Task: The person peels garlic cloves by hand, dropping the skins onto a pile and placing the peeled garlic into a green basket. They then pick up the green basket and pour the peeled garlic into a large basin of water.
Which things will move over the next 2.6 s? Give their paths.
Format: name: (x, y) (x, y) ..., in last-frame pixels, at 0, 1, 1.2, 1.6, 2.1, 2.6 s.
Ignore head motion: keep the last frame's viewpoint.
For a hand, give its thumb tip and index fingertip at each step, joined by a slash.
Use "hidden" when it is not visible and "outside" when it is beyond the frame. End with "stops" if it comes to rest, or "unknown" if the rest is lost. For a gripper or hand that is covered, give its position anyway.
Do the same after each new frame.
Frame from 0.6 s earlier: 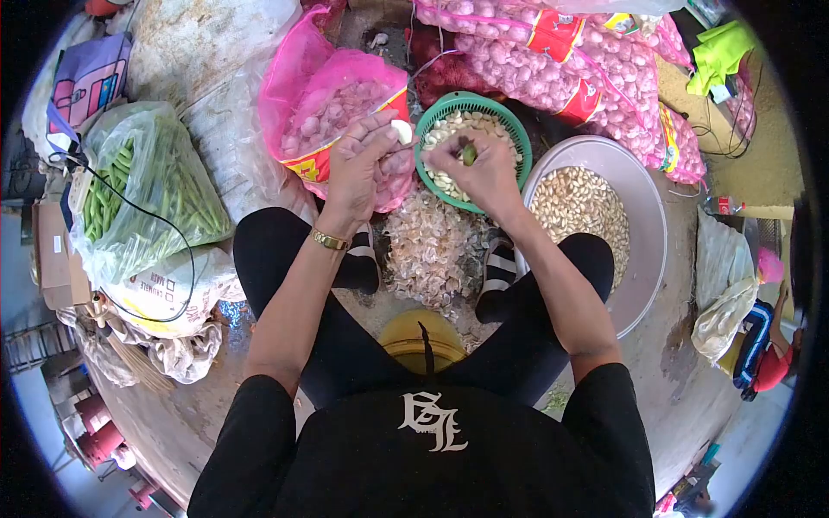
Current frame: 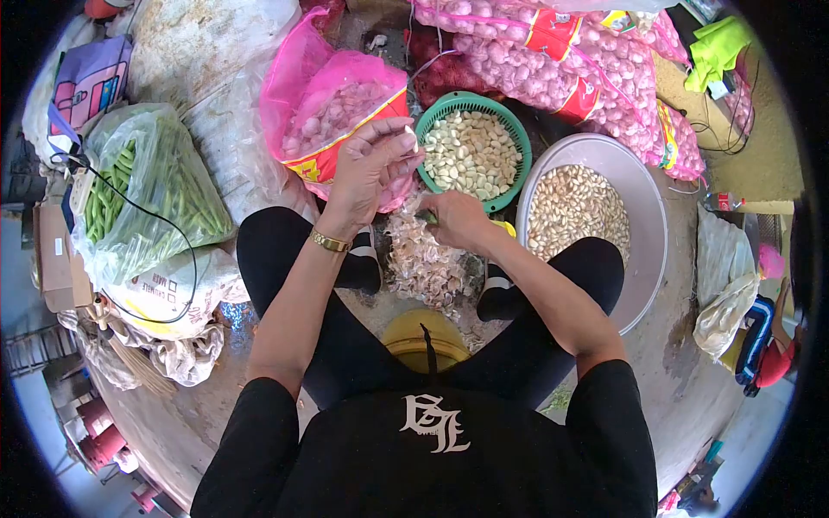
small knife with yellow and green handle: (429, 216) (567, 218) (572, 219) (577, 198) (567, 175) (578, 231)
left hand: (407, 137)/(406, 124) (521, 171)/(517, 162) (564, 190)/(562, 181) (556, 199)/(553, 193) (554, 201)/(553, 195) (562, 194)/(559, 197)
right hand: (433, 232)/(427, 214) (563, 231)/(555, 223) (568, 216)/(564, 216) (568, 177)/(572, 177) (560, 176)/(567, 172) (580, 195)/(574, 199)

